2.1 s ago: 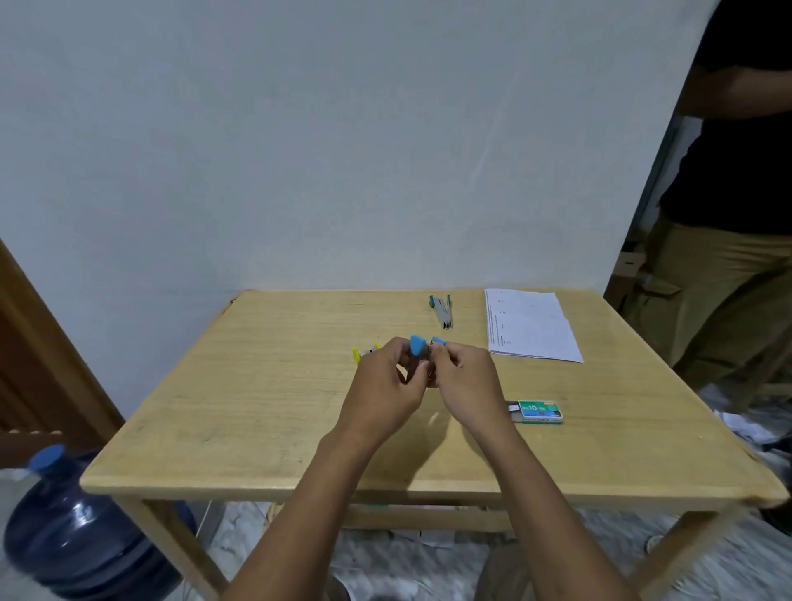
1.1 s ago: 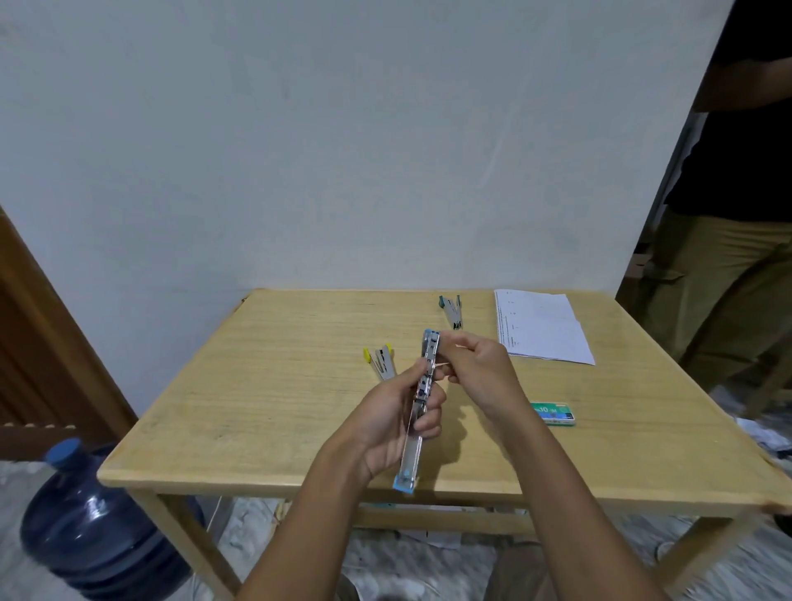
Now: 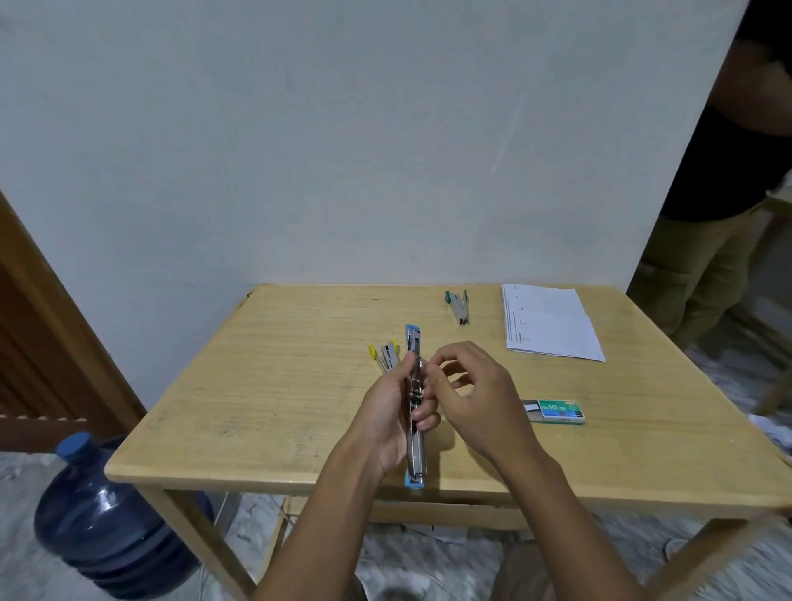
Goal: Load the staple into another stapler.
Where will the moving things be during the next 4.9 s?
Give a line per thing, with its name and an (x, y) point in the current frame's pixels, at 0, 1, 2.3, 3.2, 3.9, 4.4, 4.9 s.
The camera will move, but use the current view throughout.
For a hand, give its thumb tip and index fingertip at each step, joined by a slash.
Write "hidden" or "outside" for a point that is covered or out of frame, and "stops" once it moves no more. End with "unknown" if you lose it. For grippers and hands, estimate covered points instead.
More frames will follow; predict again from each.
blue stapler: (415, 404) (404, 398) (403, 396) (405, 394) (445, 354) (418, 354) (433, 392)
left hand: (419, 351)/(436, 374) (416, 348)/(431, 357) (414, 351)/(435, 360) (415, 353)/(433, 357) (447, 351)/(449, 353) (421, 346)/(425, 373) (432, 389)/(436, 408)
right hand: (431, 368)/(430, 370) (424, 350)/(407, 351) (441, 340)/(416, 348) (433, 365)/(423, 375) (457, 363)/(444, 352) (459, 372)/(452, 353) (502, 371)/(474, 373)

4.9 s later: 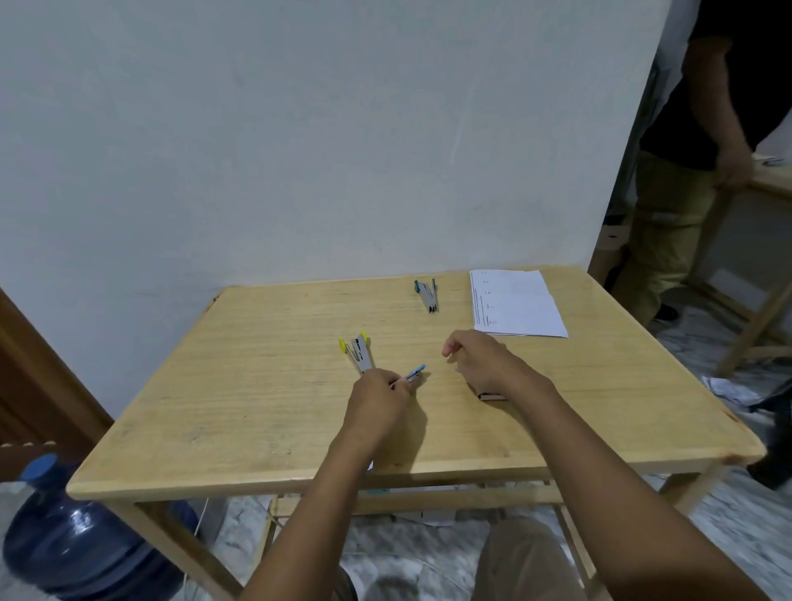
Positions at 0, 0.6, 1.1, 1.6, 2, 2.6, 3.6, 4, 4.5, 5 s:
blue stapler: (403, 380) (405, 381) (402, 381) (380, 411) (384, 413) (384, 416) stops
small staple strip: (497, 385) (496, 384) (490, 367) (427, 370) (401, 380) hidden hidden hidden hidden hidden
left hand: (402, 377)/(408, 395) (400, 376)/(408, 389) (398, 377)/(409, 394) (396, 371)/(413, 377) (401, 373)/(412, 378) (398, 375)/(413, 379) (399, 380)/(411, 386) stops
right hand: (470, 353)/(443, 359) (500, 382)/(498, 389) (488, 362)/(488, 369) (430, 368)/(420, 363) (407, 380)/(395, 372) (400, 382)/(386, 371) (411, 393)/(393, 388) (420, 382)/(404, 369) (397, 398)/(399, 389) (398, 390)/(395, 388)

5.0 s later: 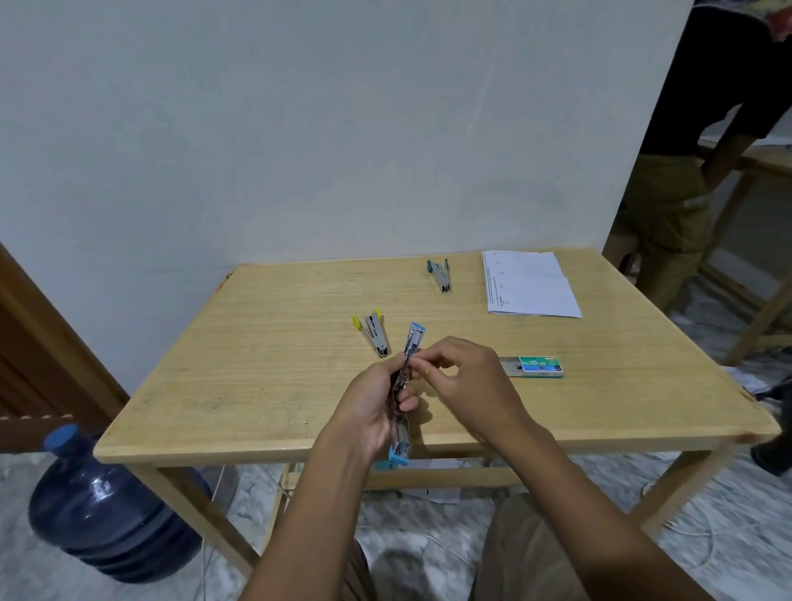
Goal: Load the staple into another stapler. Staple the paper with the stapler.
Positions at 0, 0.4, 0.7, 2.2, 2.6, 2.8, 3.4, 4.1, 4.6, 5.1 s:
blue stapler: (401, 394) (403, 394) (402, 393) (425, 356) (506, 335) (558, 321) (588, 284) (590, 271) (508, 304) (509, 313)
white folded paper: (528, 284) (528, 284) (528, 284) (528, 284) (528, 284) (528, 284) (529, 278) (502, 270) (427, 261) (420, 283)
left hand: (408, 357)/(424, 363) (411, 357)/(425, 363) (407, 356)/(422, 360) (432, 351)/(444, 358) (438, 315)/(446, 331) (481, 285)/(480, 300) (507, 279)/(492, 285) (450, 258)/(455, 267) (394, 272)/(375, 258) (388, 277)/(381, 264)
right hand: (414, 364)/(412, 362) (418, 357)/(415, 355) (422, 351)/(415, 342) (434, 321)/(416, 335) (494, 292)/(484, 313) (543, 278)/(533, 305) (580, 245)/(575, 261) (555, 249)/(555, 273) (470, 292)/(473, 307) (467, 301)/(476, 314)

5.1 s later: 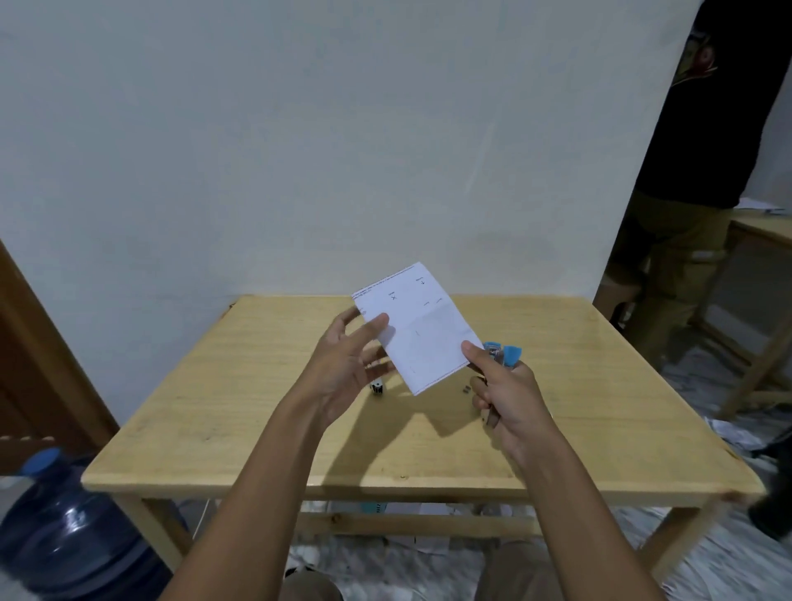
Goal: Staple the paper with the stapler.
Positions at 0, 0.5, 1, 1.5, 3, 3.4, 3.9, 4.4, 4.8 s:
blue stapler: (501, 359) (481, 374) (461, 406) (452, 409) (459, 405) (482, 363) (549, 347) (570, 318) (555, 346)
white folded paper: (417, 326) (402, 327) (383, 318) (391, 321) (394, 332) (419, 343) (485, 315) (508, 319) (508, 319)
left hand: (388, 319)/(381, 306) (412, 358)/(417, 359) (413, 361)/(411, 359) (413, 367)/(413, 365) (418, 380)/(413, 379) (396, 373)/(401, 377) (460, 328)/(464, 335) (485, 326)/(479, 322) (487, 319)/(471, 313)
right hand: (461, 345)/(470, 358) (446, 356)/(446, 371) (461, 341)/(424, 368) (444, 353)/(421, 387) (450, 351)/(423, 371) (448, 357)/(459, 368) (523, 334)/(526, 353) (549, 317)/(554, 323) (542, 332)/(534, 335)

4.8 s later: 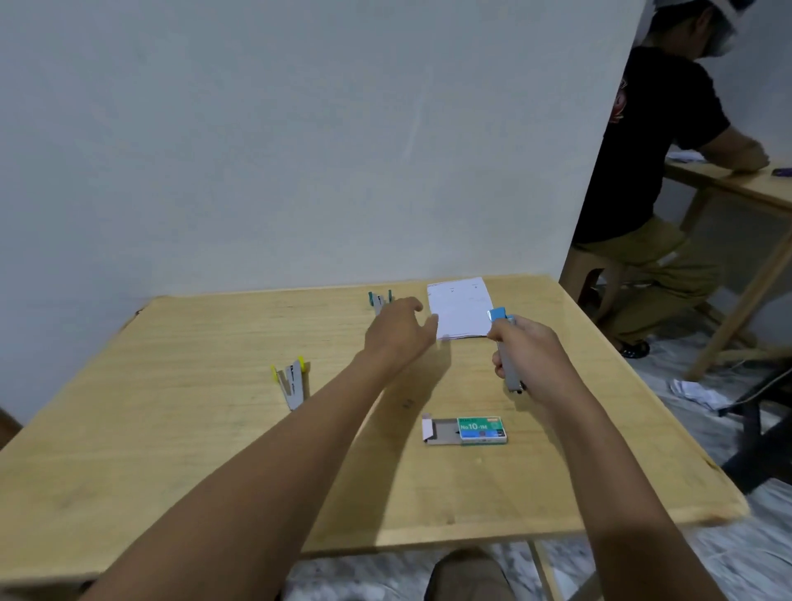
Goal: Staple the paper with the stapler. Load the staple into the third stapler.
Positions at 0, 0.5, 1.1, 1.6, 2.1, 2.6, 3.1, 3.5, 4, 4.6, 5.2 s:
blue stapler: (506, 351) (384, 348) (337, 318) (342, 324) (337, 315) stops
yellow stapler: (292, 384) (295, 377) (289, 383) (288, 382) (285, 382) (287, 375) (310, 377) (327, 382) (275, 392) (259, 428) (289, 443)
left hand: (433, 313)/(418, 305) (302, 378)/(287, 369) (291, 378)/(290, 367) (290, 379)/(290, 367) (288, 378)/(283, 357) (295, 378)/(264, 335) (306, 367)/(312, 357) (322, 375)/(326, 370) (200, 368)/(241, 354) (214, 350)/(248, 376) (263, 358)/(320, 382)
right hand: (493, 331)/(484, 334) (371, 350)/(373, 361) (330, 315)/(350, 326) (345, 348)/(350, 328) (336, 323)/(348, 310) (293, 345)/(292, 349) (307, 347)/(311, 328) (346, 342)/(335, 330) (342, 380)/(337, 378) (302, 433)/(277, 405) (286, 392)/(267, 377)

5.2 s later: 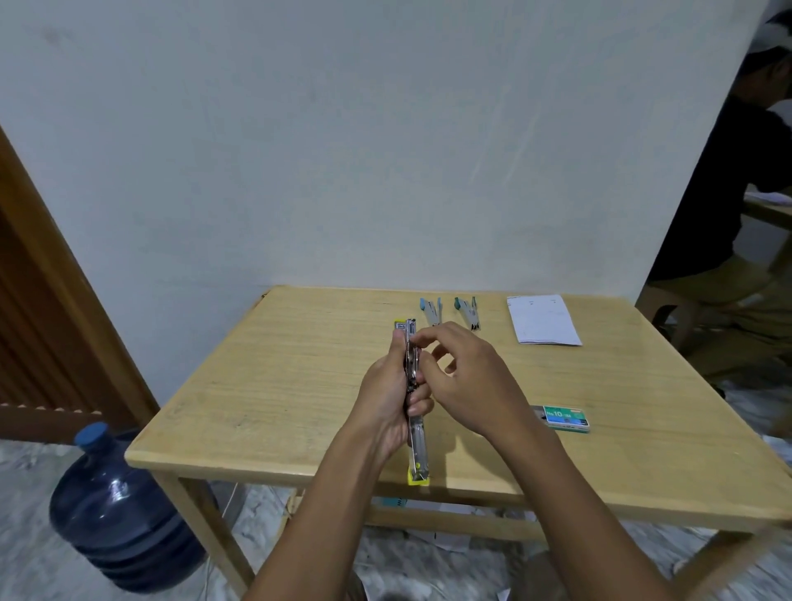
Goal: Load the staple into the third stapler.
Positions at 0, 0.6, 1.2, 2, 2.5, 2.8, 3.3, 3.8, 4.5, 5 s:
yellow stapler: (412, 399) (410, 406) (406, 420) (394, 413) (424, 373) (353, 393) (447, 358) (453, 358) (429, 384) (436, 388)
left hand: (401, 329)/(438, 355) (398, 338)/(424, 368) (410, 347)/(427, 384) (400, 338)/(413, 386) (434, 340)/(425, 379) (462, 355)/(435, 366) (456, 341)/(432, 366) (461, 340)/(434, 365) (428, 364)/(422, 396) (429, 374)/(422, 397)
right hand: (423, 354)/(408, 341) (418, 368)/(413, 366) (420, 381)/(415, 376) (402, 416)/(405, 409) (453, 374)/(429, 370) (447, 381)/(445, 373) (452, 381)/(432, 364) (441, 386)/(429, 367) (514, 371)/(503, 382) (541, 365)/(521, 370)

